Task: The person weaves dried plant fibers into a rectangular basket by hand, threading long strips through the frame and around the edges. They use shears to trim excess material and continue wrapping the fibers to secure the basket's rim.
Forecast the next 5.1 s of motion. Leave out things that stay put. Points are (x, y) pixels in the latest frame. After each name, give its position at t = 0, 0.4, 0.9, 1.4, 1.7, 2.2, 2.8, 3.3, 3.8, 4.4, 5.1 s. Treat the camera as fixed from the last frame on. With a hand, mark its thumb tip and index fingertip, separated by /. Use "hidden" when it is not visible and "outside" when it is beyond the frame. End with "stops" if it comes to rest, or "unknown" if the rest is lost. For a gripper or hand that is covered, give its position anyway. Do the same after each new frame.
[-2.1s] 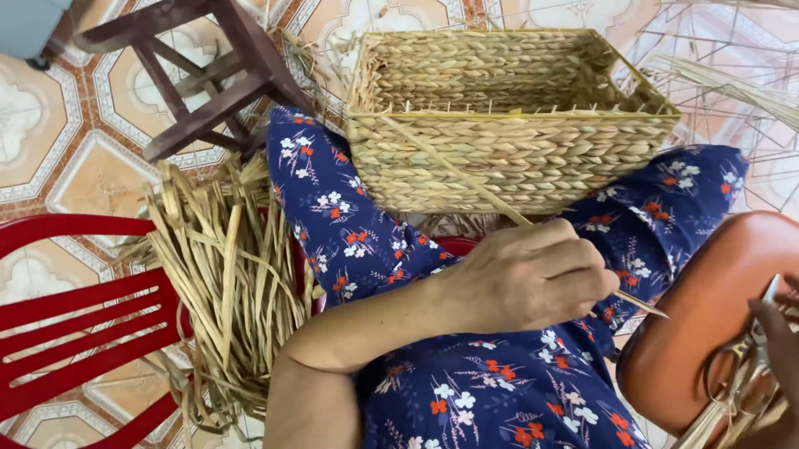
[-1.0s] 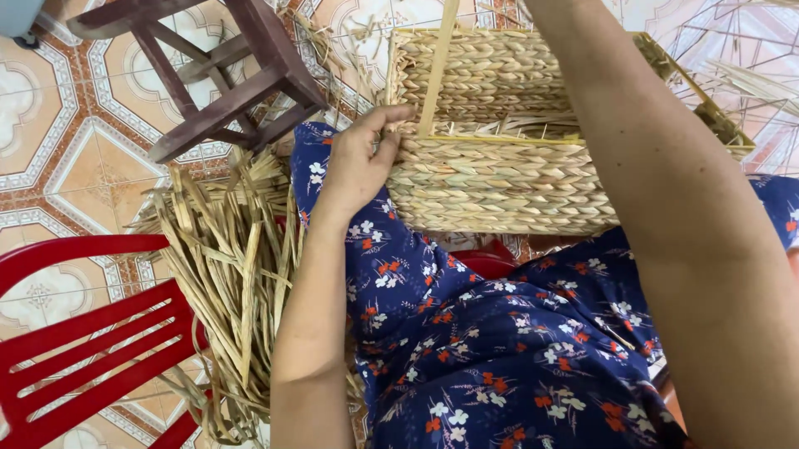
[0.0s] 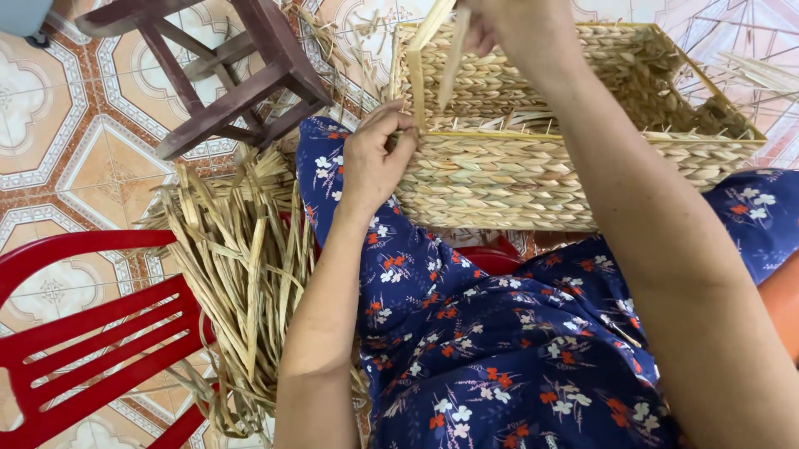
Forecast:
long dried fiber strip: (424, 31) (436, 48) (434, 61) (420, 73) (423, 83) (432, 214) (598, 201) (452, 70) (446, 55) (436, 63) (431, 72)
left hand: (411, 134)/(411, 125) (425, 142)/(411, 131) (426, 141)/(405, 121) (420, 147)/(410, 117) (422, 126)/(412, 129) (424, 125)/(412, 131) (424, 136)/(421, 128) (428, 142)/(425, 134) (422, 131)/(414, 134) (431, 151)/(417, 132) (418, 130)/(413, 132)
right hand: (466, 3)/(458, 16) (463, 6)/(458, 25) (443, 39)/(439, 54) (429, 83)/(429, 91) (444, 132)/(441, 117) (462, 198)/(439, 165) (555, 195)/(540, 192) (487, 4)/(479, 14) outside/(494, 11) (450, 48)/(446, 65) (467, 103)/(471, 87)

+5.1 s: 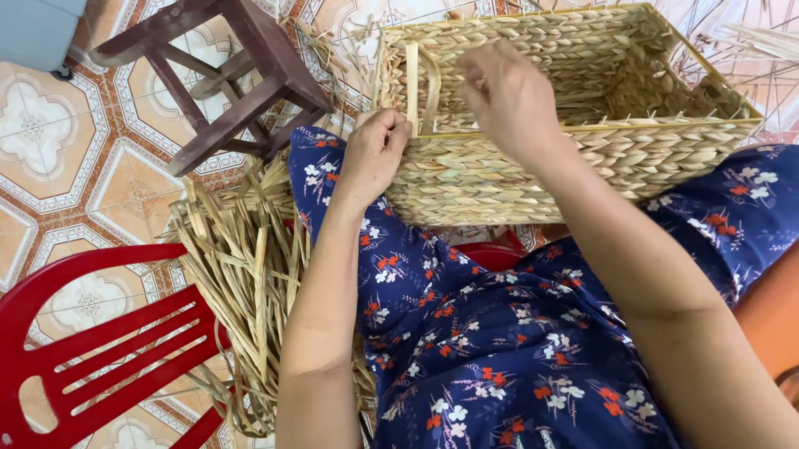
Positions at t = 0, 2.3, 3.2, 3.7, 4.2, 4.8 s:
long dried fiber strip: (417, 69) (441, 52) (420, 78) (418, 98) (421, 131) (531, 208)
left hand: (408, 128)/(404, 131) (423, 146)/(408, 136) (417, 151)/(406, 126) (422, 134)/(410, 128) (419, 129)/(408, 135) (414, 134)/(406, 127)

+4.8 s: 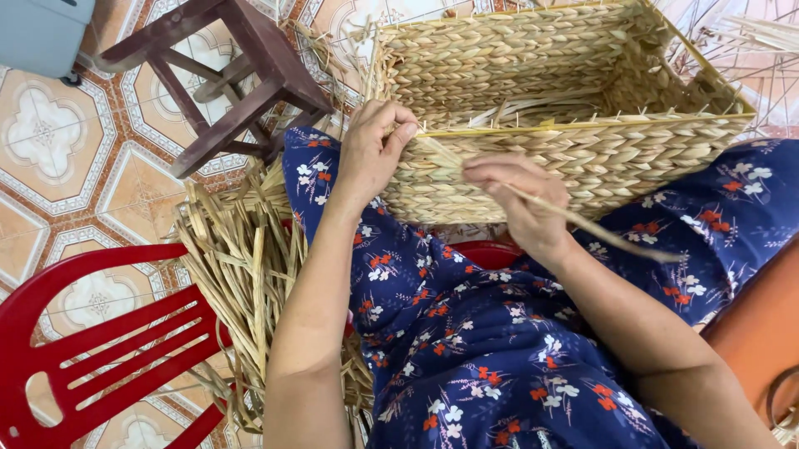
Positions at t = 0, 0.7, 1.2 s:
long dried fiber strip: (531, 200) (419, 69) (437, 58)
left hand: (412, 128)/(403, 121) (422, 144)/(418, 132) (417, 127)/(412, 124)
right hand: (485, 180)/(473, 172) (428, 10)/(410, 8) unknown

